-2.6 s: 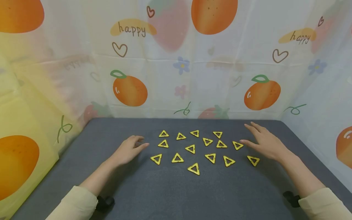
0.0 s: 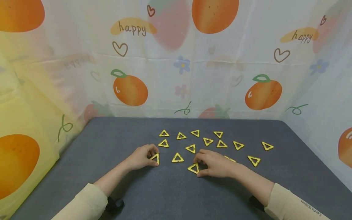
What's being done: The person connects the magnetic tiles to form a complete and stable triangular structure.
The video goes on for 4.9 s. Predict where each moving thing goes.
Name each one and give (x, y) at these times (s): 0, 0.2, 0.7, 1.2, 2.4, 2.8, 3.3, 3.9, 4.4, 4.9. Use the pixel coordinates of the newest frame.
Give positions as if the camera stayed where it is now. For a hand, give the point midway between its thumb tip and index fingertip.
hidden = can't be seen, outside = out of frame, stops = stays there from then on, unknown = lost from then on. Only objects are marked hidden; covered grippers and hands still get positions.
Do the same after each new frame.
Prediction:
yellow and red triangular magnetic tile: (156, 159) (156, 160) (166, 164) (182, 175) (189, 181) stops
left hand: (156, 158) (156, 158) (165, 160) (181, 169) (186, 176) (184, 176) (185, 179) stops

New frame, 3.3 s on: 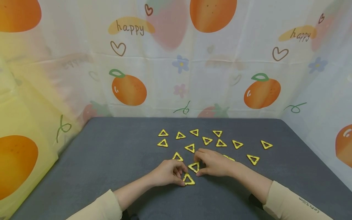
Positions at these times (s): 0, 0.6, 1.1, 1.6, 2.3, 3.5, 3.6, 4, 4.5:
yellow and red triangular magnetic tile: (195, 167) (195, 167) (195, 171) (194, 175) stops
left hand: (184, 179) (184, 179) (184, 180) (184, 180) (183, 180) (182, 177) (180, 175) (170, 155) (173, 154)
right hand: (192, 169) (194, 168) (193, 168) (190, 171) (187, 176) stops

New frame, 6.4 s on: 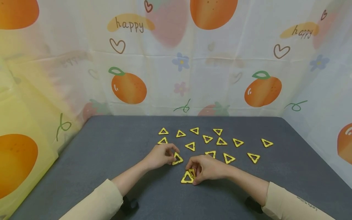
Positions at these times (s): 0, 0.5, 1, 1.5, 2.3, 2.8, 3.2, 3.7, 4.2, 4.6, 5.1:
yellow and red triangular magnetic tile: (177, 159) (179, 167) (180, 171) (183, 173) stops
left hand: (175, 156) (176, 165) (176, 169) (179, 173) (181, 175) (182, 176) (183, 177) (182, 177) (182, 177) (174, 164) (159, 139)

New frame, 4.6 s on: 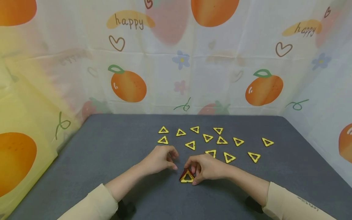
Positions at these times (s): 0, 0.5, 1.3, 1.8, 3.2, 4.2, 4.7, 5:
yellow and red triangular magnetic tile: (163, 141) (163, 141) (163, 141) (163, 141) (176, 147) (188, 167) (190, 175) (190, 177)
left hand: (174, 163) (159, 138) (161, 137) (160, 140) (173, 147) (184, 164) (186, 174) (186, 175)

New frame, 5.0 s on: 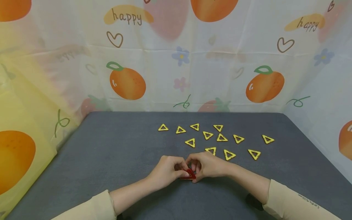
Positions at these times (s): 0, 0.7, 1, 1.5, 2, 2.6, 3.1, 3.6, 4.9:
yellow and red triangular magnetic tile: (189, 175) (189, 174) (188, 173) (187, 174) (187, 173) (188, 173) (187, 173) (181, 162) (142, 133)
left hand: (185, 173) (182, 172) (183, 173) (183, 175) (182, 175) (182, 175) (182, 174) (176, 161) (137, 131)
right hand: (185, 174) (186, 174) (188, 173) (187, 175) (188, 176) (188, 176) (187, 175) (182, 163) (144, 134)

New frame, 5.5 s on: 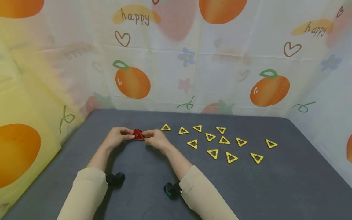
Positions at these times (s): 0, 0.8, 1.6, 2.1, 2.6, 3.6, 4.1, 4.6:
left hand: (133, 134) (134, 134) (134, 136) (134, 135) (135, 135) (155, 115) (164, 123) (164, 124)
right hand: (140, 138) (143, 133) (200, 119) (252, 128) (262, 141) stops

